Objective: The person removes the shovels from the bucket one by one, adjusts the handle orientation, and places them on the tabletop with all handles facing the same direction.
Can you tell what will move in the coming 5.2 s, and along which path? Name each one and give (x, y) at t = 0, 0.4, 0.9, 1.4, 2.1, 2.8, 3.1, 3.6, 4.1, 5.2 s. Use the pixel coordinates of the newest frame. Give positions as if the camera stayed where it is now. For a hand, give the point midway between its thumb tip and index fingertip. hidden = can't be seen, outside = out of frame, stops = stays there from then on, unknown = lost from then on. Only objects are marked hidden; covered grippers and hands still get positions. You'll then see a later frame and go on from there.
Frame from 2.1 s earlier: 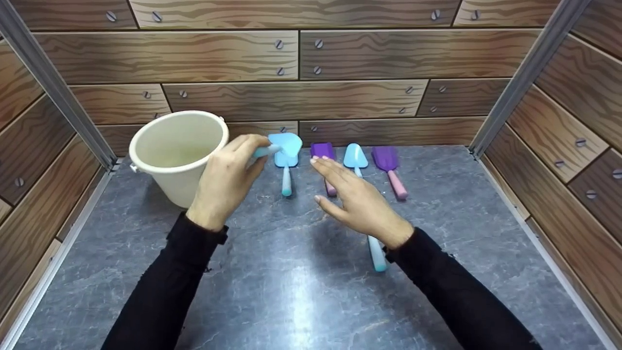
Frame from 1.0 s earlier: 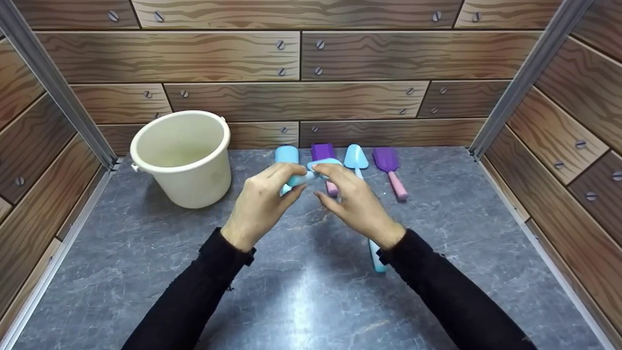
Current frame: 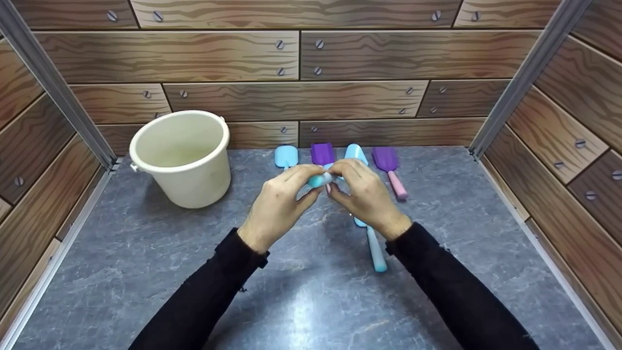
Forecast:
light blue pointed toy shovel: (327, 177) (343, 168) (372, 156) (402, 152) (423, 157) (427, 164) (428, 166) (424, 170) stops
left hand: (331, 186) (326, 182) (319, 182) (322, 195) (324, 212) (326, 224) (327, 225) (325, 226) (325, 228) (311, 205)
right hand: (338, 183) (357, 175) (387, 166) (412, 163) (430, 167) (432, 173) (435, 174) (431, 178) (430, 182) (407, 173)

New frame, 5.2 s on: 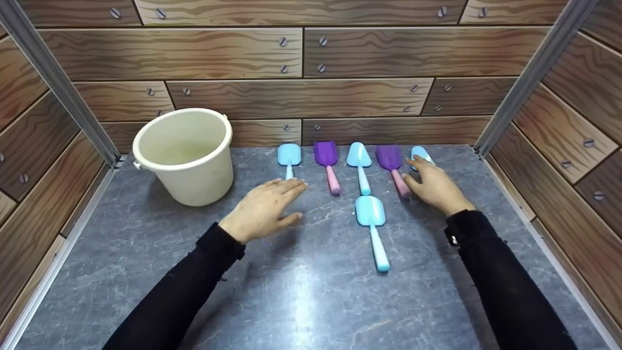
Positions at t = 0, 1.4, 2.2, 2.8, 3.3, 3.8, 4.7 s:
left hand: (314, 203) (250, 144) (220, 149) unknown
right hand: (411, 172) (359, 185) (341, 197) (327, 209) stops

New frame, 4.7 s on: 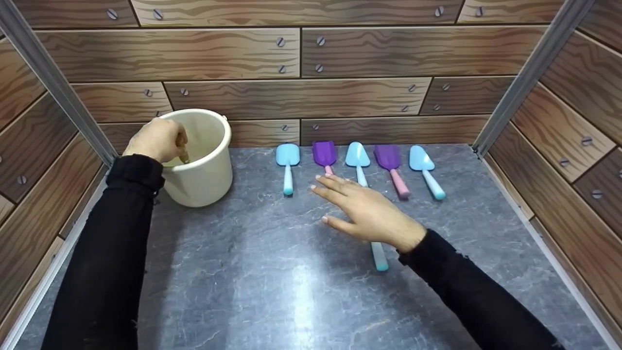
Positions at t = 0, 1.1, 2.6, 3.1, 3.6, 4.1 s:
small green toy shovel: (184, 156) (186, 138) (234, 128) (256, 149) (279, 172) (301, 194)
left hand: (198, 160) (201, 132) (243, 146) (265, 169) (286, 192) (307, 212)
right hand: (326, 207) (331, 201) (346, 200) (350, 202) (354, 203) (359, 205)

